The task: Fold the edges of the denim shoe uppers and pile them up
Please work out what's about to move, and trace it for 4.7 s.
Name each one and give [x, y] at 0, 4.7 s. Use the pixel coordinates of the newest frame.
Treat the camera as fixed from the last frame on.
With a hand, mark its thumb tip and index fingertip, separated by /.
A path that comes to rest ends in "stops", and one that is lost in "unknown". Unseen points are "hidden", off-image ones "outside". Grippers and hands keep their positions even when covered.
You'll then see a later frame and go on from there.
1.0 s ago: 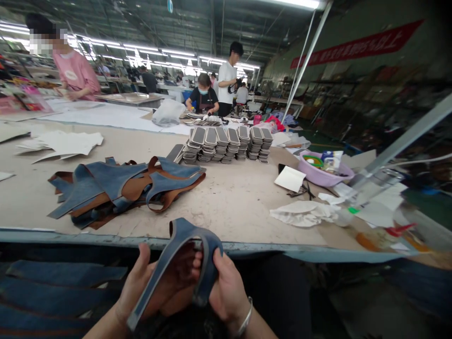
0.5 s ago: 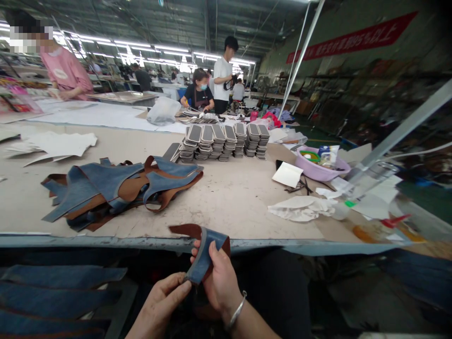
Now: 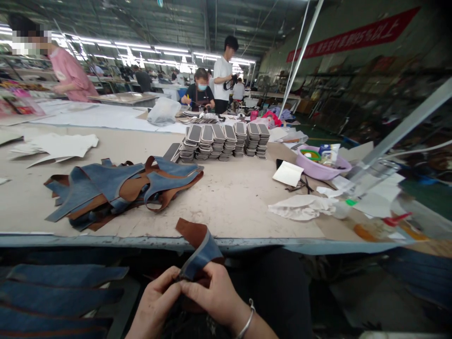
blue denim shoe upper: [201, 256] [154, 191]
left hand: [188, 280]/[189, 284] outside

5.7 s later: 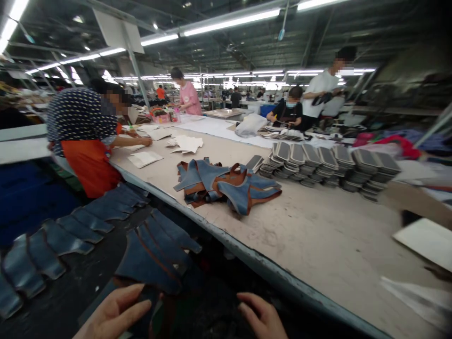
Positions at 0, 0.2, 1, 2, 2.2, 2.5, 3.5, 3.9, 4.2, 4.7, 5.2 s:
blue denim shoe upper: [124, 306] [205, 293] [276, 310] [270, 302] [271, 303] [270, 305] [271, 308] [271, 300] [276, 301] [301, 314] [324, 301]
left hand: [146, 307]/[153, 297] [206, 317]/[212, 304] [286, 312]/[279, 323] [279, 311]/[274, 309] [281, 306]/[278, 304] [275, 297]/[273, 305] [274, 301]/[263, 312] outside/[278, 318] outside [285, 311]/[281, 320] [270, 227]/[290, 243]
right hand: [241, 305]/[238, 299] [255, 308]/[246, 298] [291, 320]/[282, 319] [279, 306]/[281, 274] [280, 309]/[282, 275] [279, 307]/[282, 288] [275, 304]/[277, 329] [297, 308]/[301, 335] [307, 302]/[309, 329] [335, 304]/[301, 301] [339, 309]/[304, 288]

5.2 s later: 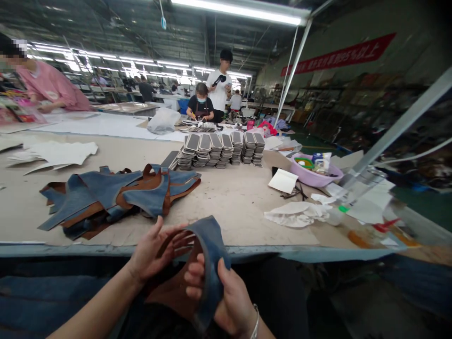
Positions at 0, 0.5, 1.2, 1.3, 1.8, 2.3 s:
blue denim shoe upper: [210, 259] [211, 268] [195, 284] [191, 291] [146, 331] [155, 316]
left hand: [169, 221]/[190, 227] [188, 309]/[201, 312] [152, 326]/[155, 337] [139, 333]/[145, 334] outside/[148, 338] [160, 328]/[163, 326]
right hand: [218, 259]/[198, 259] [221, 247]/[211, 240] [175, 294]/[155, 318] [166, 310]/outside [144, 337]/[145, 329] [167, 314]/[163, 316]

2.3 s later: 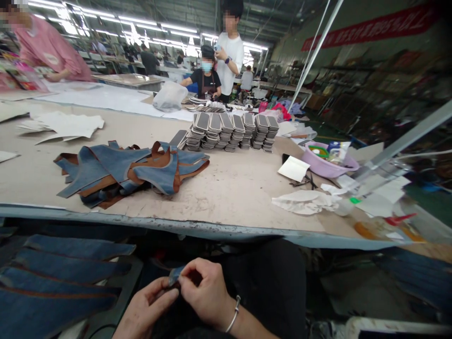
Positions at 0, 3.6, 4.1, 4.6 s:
blue denim shoe upper: [169, 278] [148, 175] stops
blue denim shoe upper: [35, 313] hidden [16, 319] [196, 270]

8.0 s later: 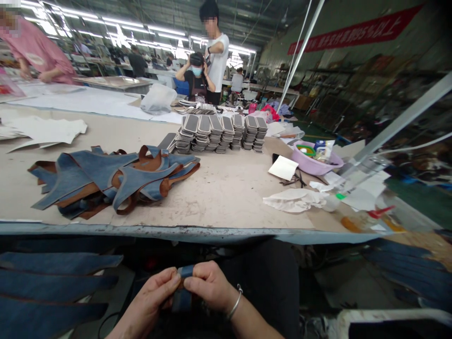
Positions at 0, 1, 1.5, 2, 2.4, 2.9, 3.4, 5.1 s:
blue denim shoe upper: [184, 284] [193, 277] [178, 276] [196, 257] [201, 259] [198, 260] [187, 261] [196, 270]
left hand: [183, 274]/[179, 287] [188, 304]/[189, 292] [175, 257]/[183, 258] [183, 284]/[204, 271] [193, 277]/[198, 280] [190, 271]/[191, 275] [189, 267]/[185, 269] [186, 276]/[173, 289]
right hand: [186, 283]/[189, 295] [194, 270]/[196, 284] [210, 257]/[189, 283] [219, 239]/[206, 236] [204, 249]/[193, 245] [203, 248]/[193, 245] [189, 266]/[185, 263] unknown

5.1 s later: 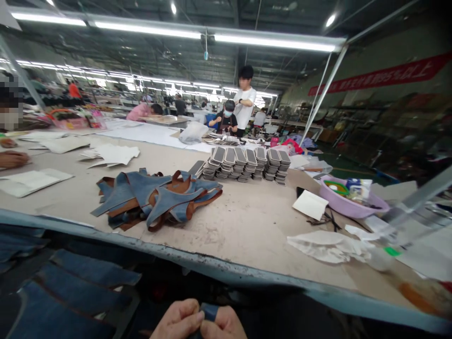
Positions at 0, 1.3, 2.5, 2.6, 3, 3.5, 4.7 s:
blue denim shoe upper: [208, 312] [153, 184] [144, 188] stops
blue denim shoe upper: [56, 313] [56, 313] [29, 318] [27, 318] [166, 282] [194, 285] [193, 296]
left hand: [204, 314]/[189, 327] [131, 179]/[137, 187] unknown

